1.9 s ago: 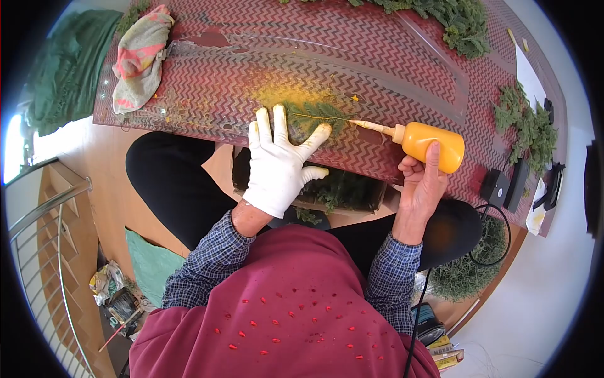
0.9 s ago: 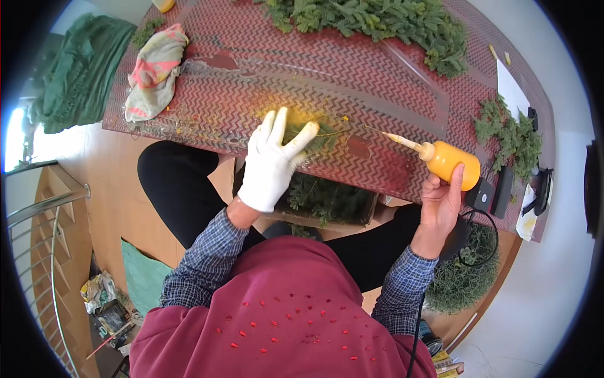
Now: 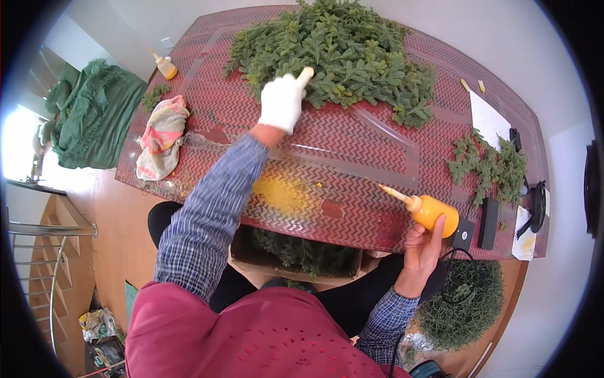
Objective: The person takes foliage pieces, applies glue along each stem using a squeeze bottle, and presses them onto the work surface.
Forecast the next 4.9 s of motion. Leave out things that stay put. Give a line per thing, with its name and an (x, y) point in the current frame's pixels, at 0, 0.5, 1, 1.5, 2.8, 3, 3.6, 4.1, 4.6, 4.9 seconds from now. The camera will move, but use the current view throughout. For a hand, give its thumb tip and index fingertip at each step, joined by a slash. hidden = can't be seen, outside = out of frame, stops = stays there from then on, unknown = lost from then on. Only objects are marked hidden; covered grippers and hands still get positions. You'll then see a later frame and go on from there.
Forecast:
yellow squeeze bottle: (432, 215) (431, 215) (414, 211) (413, 209) (406, 209) (404, 209) (404, 211) (401, 208) (372, 221) (342, 220)
green foliage sprig: hidden (299, 114) (272, 190) (271, 191) (285, 198) (287, 196) (285, 197) (277, 199) (281, 194) (280, 193)
left hand: (302, 95)/(308, 80) (288, 141)/(286, 140) (287, 209)/(295, 206) (282, 222)/(286, 214) (261, 208)/(265, 189) (266, 205)/(270, 190) (258, 196)/(259, 181) (294, 227)/(287, 199) (296, 227)/(292, 196) (295, 227)/(291, 197)
right hand: (445, 217)/(436, 205) (443, 218)/(434, 207) (427, 212)/(416, 202) (425, 212)/(413, 201) (419, 211)/(407, 202) (417, 210)/(405, 201) (417, 211)/(406, 203) (414, 210)/(402, 200) (384, 221)/(374, 212) (350, 220)/(342, 214)

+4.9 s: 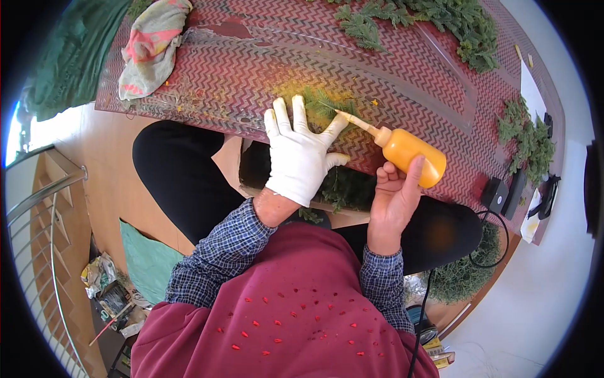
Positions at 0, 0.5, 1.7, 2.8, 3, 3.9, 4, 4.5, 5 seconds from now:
yellow squeeze bottle: (412, 156) (408, 145) (431, 161) (444, 168) (442, 166) (466, 177) (474, 176) (498, 180) (494, 176)
green foliage sprig: (327, 106) (326, 105) (338, 108) (341, 107) (341, 107) (343, 114) (345, 115) (380, 205) hidden
left hand: (342, 154)/(343, 114) (339, 158)/(348, 113) (342, 161)/(358, 121) (343, 162)/(359, 124) (344, 161)/(359, 124) (338, 160)/(356, 122) (332, 134)/(359, 106) (349, 194)/(371, 179) (337, 33)/(356, 23)
right hand: (425, 160)/(410, 148) (413, 146)/(405, 139) (436, 162)/(428, 154) (450, 170)/(441, 162) (447, 167)/(439, 159) (475, 180)/(465, 170) (484, 180)/(474, 169) (508, 189)/(500, 171) (504, 185)/(495, 169)

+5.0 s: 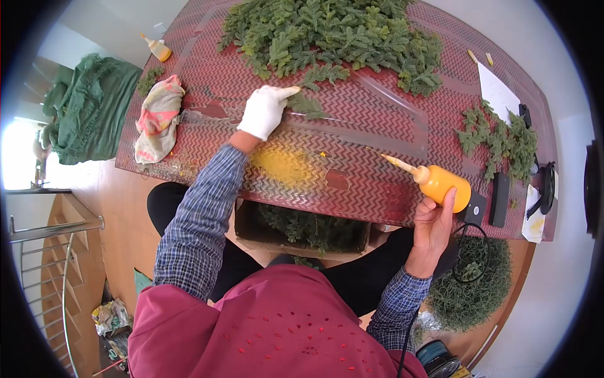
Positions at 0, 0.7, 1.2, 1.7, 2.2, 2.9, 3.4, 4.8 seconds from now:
yellow squeeze bottle: (443, 187) (431, 184) (420, 182) (409, 177) stops
green foliage sprig: (305, 105) (293, 157) (301, 155) (299, 156) (286, 176) (290, 205) (290, 183) (286, 178)
left hand: (283, 104)/(296, 92) (260, 143)/(257, 141) (317, 190)/(310, 154) (283, 171)/(294, 147) (267, 195)/(284, 178) (266, 225)/(270, 192) (261, 175)/(263, 160) (266, 168)/(268, 160)
right hand: (455, 191)/(445, 180) (444, 187)/(433, 176) (434, 184)/(422, 173) (422, 177)/(408, 167) (423, 187)/(385, 175) (323, 191)/(324, 189) (321, 186)/(325, 186) (306, 184)/(283, 173)

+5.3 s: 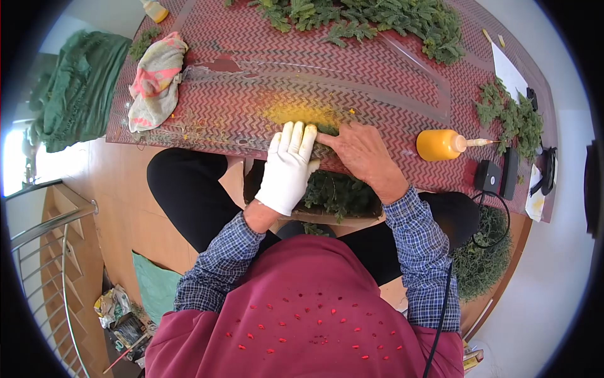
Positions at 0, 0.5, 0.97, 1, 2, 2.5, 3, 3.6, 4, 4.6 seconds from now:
yellow squeeze bottle: (441, 145) (441, 145) (441, 145) (441, 145) (397, 142) (389, 136) (395, 141) (406, 148) (414, 154) (423, 163)
left hand: (316, 161)/(314, 128) (333, 176)/(331, 135) (333, 172)/(332, 135) (333, 172)/(332, 135) (330, 169)/(328, 134) (329, 169)/(328, 134) (329, 172)/(330, 135) (329, 174)/(333, 137) unknown
right hand: (340, 142)/(317, 131) (351, 137)/(356, 127) (449, 162)/(409, 138) (451, 163)/(410, 136) (399, 139)/(388, 130) (387, 132)/(381, 126) (395, 137)/(387, 131) (406, 145)/(400, 138) (415, 150)/(406, 143) (426, 159)/(416, 152)

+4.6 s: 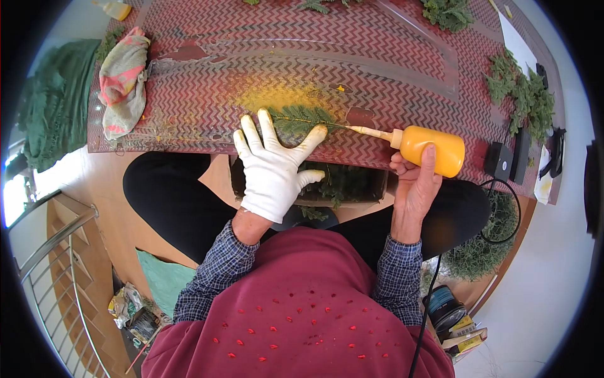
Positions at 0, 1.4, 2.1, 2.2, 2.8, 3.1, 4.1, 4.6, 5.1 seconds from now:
yellow squeeze bottle: (429, 150) (434, 163) (405, 147) (397, 143) (399, 145) (420, 151) (507, 147) (507, 146) (492, 136)
green foliage sprig: outside outside outside outside outside outside outside (275, 36) (283, 111)
right hand: (433, 148)/(421, 137) (438, 160)/(426, 148) (409, 144)/(398, 133) (401, 140)/(390, 130) (400, 141)/(391, 131) (427, 148)/(413, 136) (522, 155)/(509, 131) (521, 152)/(507, 130) (508, 140)/(489, 118)

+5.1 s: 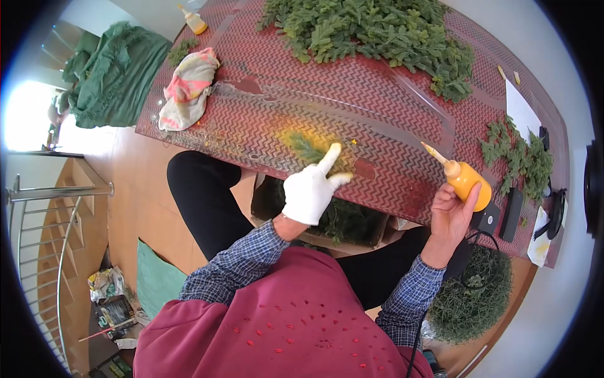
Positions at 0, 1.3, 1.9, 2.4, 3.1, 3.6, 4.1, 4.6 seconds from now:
yellow squeeze bottle: (467, 184) (387, 190) (372, 185) (373, 182) (390, 189) (399, 190) (411, 197) (397, 188)
left hand: (346, 179)/(334, 150) (318, 190)/(322, 157) (323, 187)/(321, 155) (322, 191)/(325, 158) (320, 194)/(327, 161) unknown
right hand: (480, 186)/(466, 170) (397, 188)/(385, 178) (376, 180)/(370, 176) (373, 177)/(370, 173) (392, 184)/(387, 180) (402, 185)/(397, 181) (414, 193)/(406, 188) (400, 183)/(395, 178)

